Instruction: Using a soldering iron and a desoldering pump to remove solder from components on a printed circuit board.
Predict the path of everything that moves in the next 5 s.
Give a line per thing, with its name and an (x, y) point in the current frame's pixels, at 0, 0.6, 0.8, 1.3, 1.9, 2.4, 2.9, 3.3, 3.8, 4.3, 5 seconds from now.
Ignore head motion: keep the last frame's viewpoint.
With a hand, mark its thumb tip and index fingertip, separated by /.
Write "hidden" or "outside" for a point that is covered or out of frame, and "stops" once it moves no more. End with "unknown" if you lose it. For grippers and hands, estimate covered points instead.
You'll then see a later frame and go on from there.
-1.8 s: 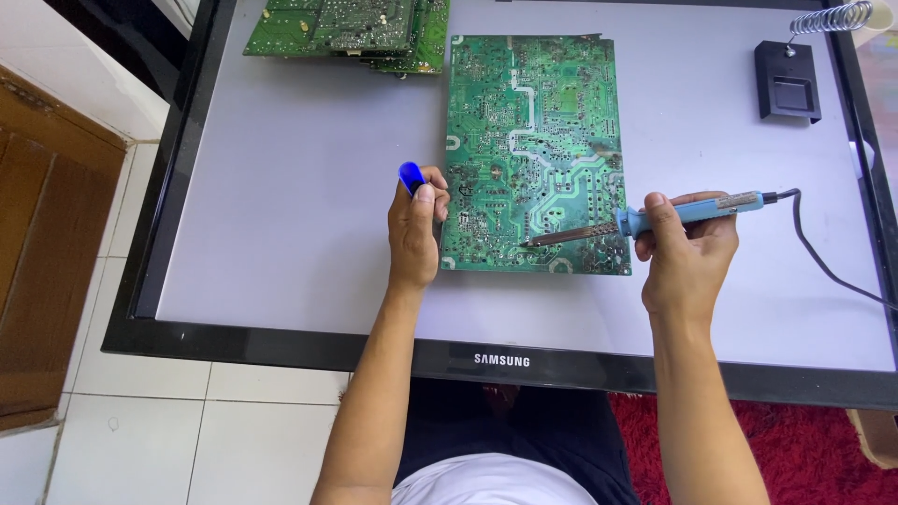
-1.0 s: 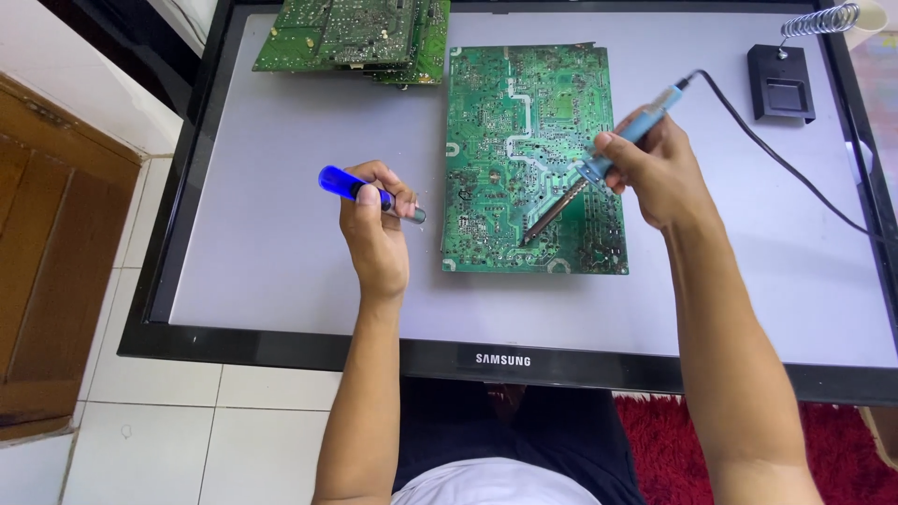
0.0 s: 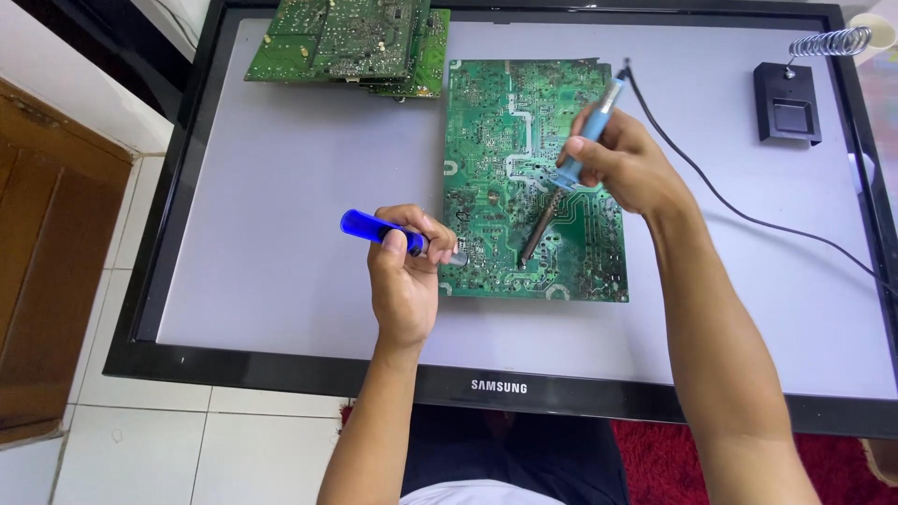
light blue soldering iron: (571, 168) (598, 191) (597, 191) (600, 192) (603, 193) (611, 198) (629, 222) (635, 258) (685, 278) (683, 262) (648, 248)
blue desoldering pump: (404, 240) (406, 242) (412, 237) (440, 235) (448, 244) (465, 238) (466, 239) (473, 239) (498, 238) (472, 241) (484, 245)
left hand: (394, 230)/(423, 227) (395, 230)/(424, 229) (398, 225)/(429, 222) (429, 220)/(458, 220) (437, 229)/(467, 227) (459, 225)/(486, 223) (458, 225)/(485, 222) (467, 228)/(495, 225) (507, 229)/(526, 239) (473, 234)/(491, 236) (460, 233)/(498, 263)
right hand: (567, 143)/(566, 138) (607, 162)/(612, 157) (603, 165)/(612, 157) (600, 171)/(619, 155) (605, 172)/(622, 147) (609, 179)/(633, 158) (634, 201)/(666, 189) (651, 239)/(685, 238) (711, 261)/(742, 264) (712, 244)/(737, 247) (688, 241)/(691, 249)

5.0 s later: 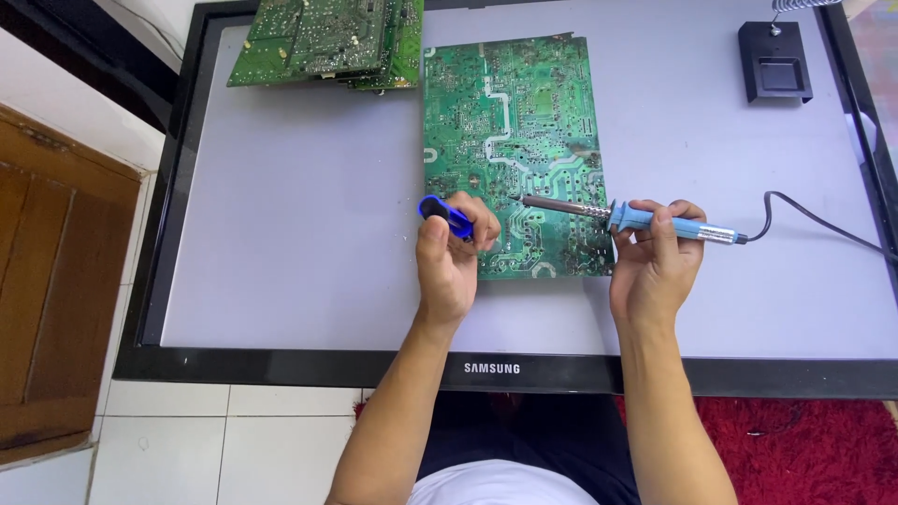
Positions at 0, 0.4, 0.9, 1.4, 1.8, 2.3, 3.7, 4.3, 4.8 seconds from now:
blue desoldering pump: (457, 224) (474, 218) (492, 213) (430, 215) (472, 217) (478, 222) (383, 211) stops
left hand: (431, 214)/(475, 242) (483, 218)/(497, 238) (502, 224)/(517, 236) (422, 212)/(460, 217) (506, 220)/(504, 213) (515, 226)/(510, 223) (391, 208)/(410, 212) (383, 208)/(402, 212) (384, 210)/(404, 211)
right hand: (670, 208)/(675, 216) (671, 208)/(675, 217) (685, 208)/(688, 215) (673, 201)/(676, 209) (677, 206)/(679, 213) (679, 209)/(683, 215) (639, 224)/(657, 211) (633, 204)/(652, 195) (633, 185)/(658, 190)

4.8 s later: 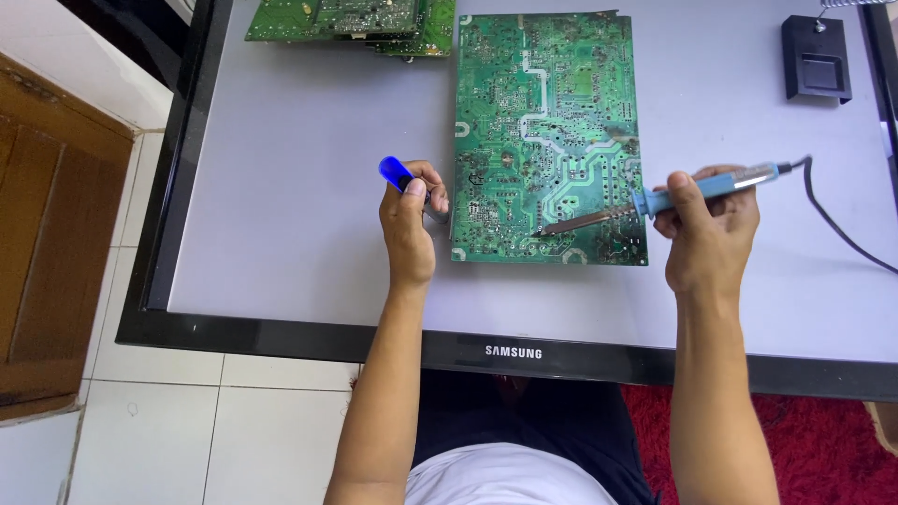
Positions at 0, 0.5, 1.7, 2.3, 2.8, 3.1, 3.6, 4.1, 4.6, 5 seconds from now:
light blue soldering iron: (659, 201) (663, 208) (655, 188) (679, 215) (728, 220) (694, 214) (645, 209) (641, 196) (597, 193) (564, 184)
blue desoldering pump: (413, 188) (415, 189) (430, 185) (500, 192) (539, 188) (436, 178) (413, 193) (418, 180) stops
left hand: (419, 183)/(438, 185) (422, 184)/(442, 188) (421, 170)/(440, 175) (503, 182)/(520, 190) (555, 198)/(562, 207) (380, 176)/(452, 193) (384, 171)/(425, 204) (420, 171)/(441, 188) stops
right hand: (677, 174)/(701, 181) (689, 180)/(703, 191) (654, 164)/(670, 170) (688, 205)/(701, 199) (749, 205)/(767, 205) (711, 199)/(728, 196) (656, 187)/(671, 190) (652, 181)/(667, 177) (586, 194)/(592, 183) (548, 191)/(555, 188)

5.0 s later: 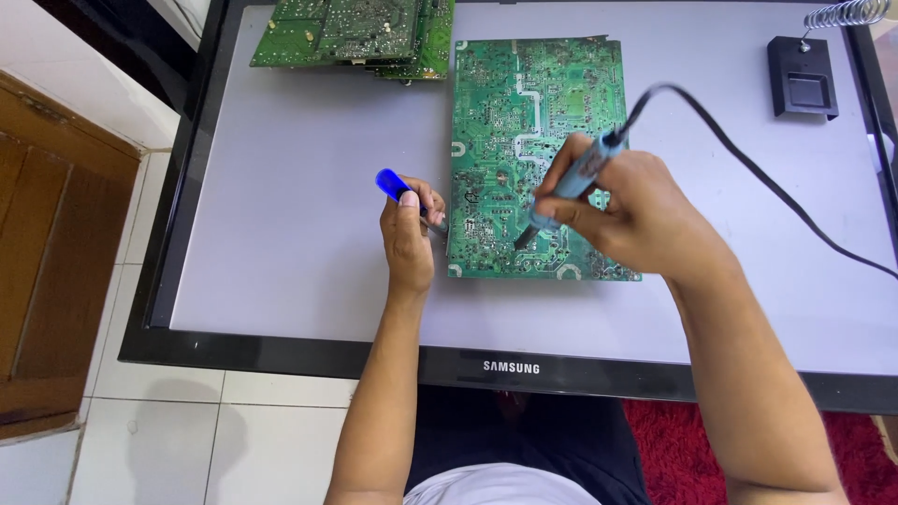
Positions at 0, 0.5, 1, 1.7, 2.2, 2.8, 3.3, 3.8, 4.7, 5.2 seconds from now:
light blue soldering iron: (554, 202) (565, 212) (624, 197) (630, 205) (630, 212) (635, 233) (638, 275) (583, 258) (561, 173) (542, 175)
right hand: (538, 209)/(546, 206) (548, 221)/(554, 218) (632, 174)/(636, 175) (645, 181)/(650, 187) (636, 195)/(652, 192) (649, 216)/(662, 220) (655, 256)/(673, 277) (574, 229)/(597, 248) (550, 141)/(581, 151) (530, 145)/(563, 157)

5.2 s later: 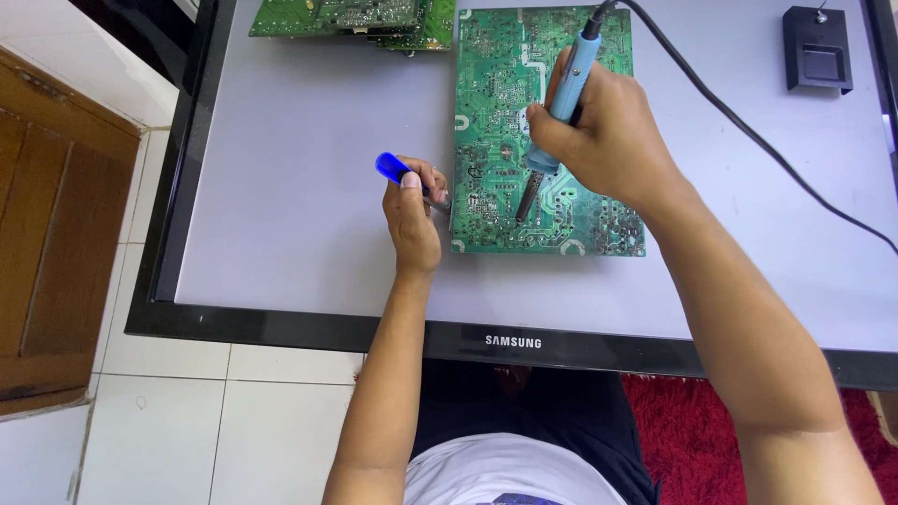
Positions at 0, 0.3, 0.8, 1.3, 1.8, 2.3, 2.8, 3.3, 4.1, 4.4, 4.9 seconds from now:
light blue soldering iron: (547, 143) (544, 141) (535, 147) (555, 111) (581, 125) (605, 135) (572, 125) (557, 133) (537, 160) (541, 178) (561, 196)
blue desoldering pump: (411, 182) (411, 183) (410, 182) (407, 184) (408, 187) (408, 185) (407, 185) (407, 186) (404, 186) (403, 185) (367, 167)
left hand: (411, 175)/(431, 186) (412, 175)/(430, 186) (411, 175)/(429, 186) (407, 176)/(425, 187) (407, 179)/(425, 190) (408, 178)/(426, 189) (406, 179)/(424, 189) (406, 178)/(424, 190) (403, 180)/(421, 190) (402, 179)/(420, 190) (351, 157)/(376, 166)
right hand: (535, 112)/(569, 124) (530, 112)/(564, 120) (517, 125)/(546, 132) (537, 81)/(568, 80) (569, 81)/(592, 93) (604, 88)/(629, 110) (559, 78)/(593, 98) (538, 96)/(574, 106) (506, 162)/(541, 162) (509, 201)/(532, 188) (527, 214)/(549, 210)

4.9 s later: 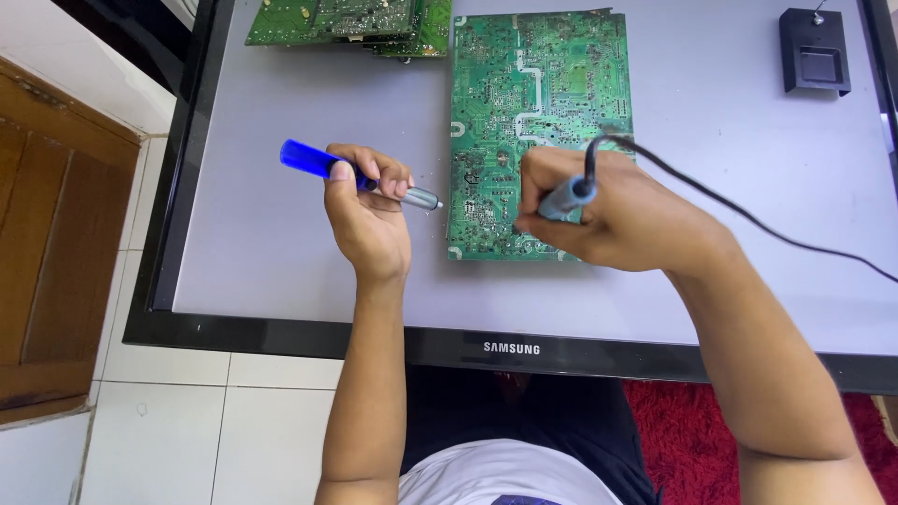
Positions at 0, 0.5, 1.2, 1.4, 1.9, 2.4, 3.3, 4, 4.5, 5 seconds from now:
light blue soldering iron: (556, 205) (552, 189) (679, 190) (687, 194) (710, 183) (666, 192) (654, 206) (635, 207) (612, 217) (554, 221)
blue desoldering pump: (361, 177) (407, 181) (470, 193) (481, 192) (513, 194) (391, 176) (416, 179) (413, 181) (412, 187) (410, 188)
left hand: (344, 167)/(370, 176) (396, 170)/(418, 184) (467, 183)/(483, 197) (481, 182)/(497, 195) (545, 199)/(533, 216) (408, 162)/(405, 169) (423, 174)/(441, 181) (419, 174)/(438, 186) (416, 181)/(434, 191) (417, 182)/(433, 193)
right hand: (522, 223)/(543, 219) (521, 202)/(546, 196) (680, 159)/(702, 173) (690, 162)/(708, 175) (719, 147)/(738, 162) (671, 165)/(692, 166) (665, 188)/(690, 182) (642, 201)/(672, 182) (613, 223)/(638, 195) (535, 241)/(541, 223)

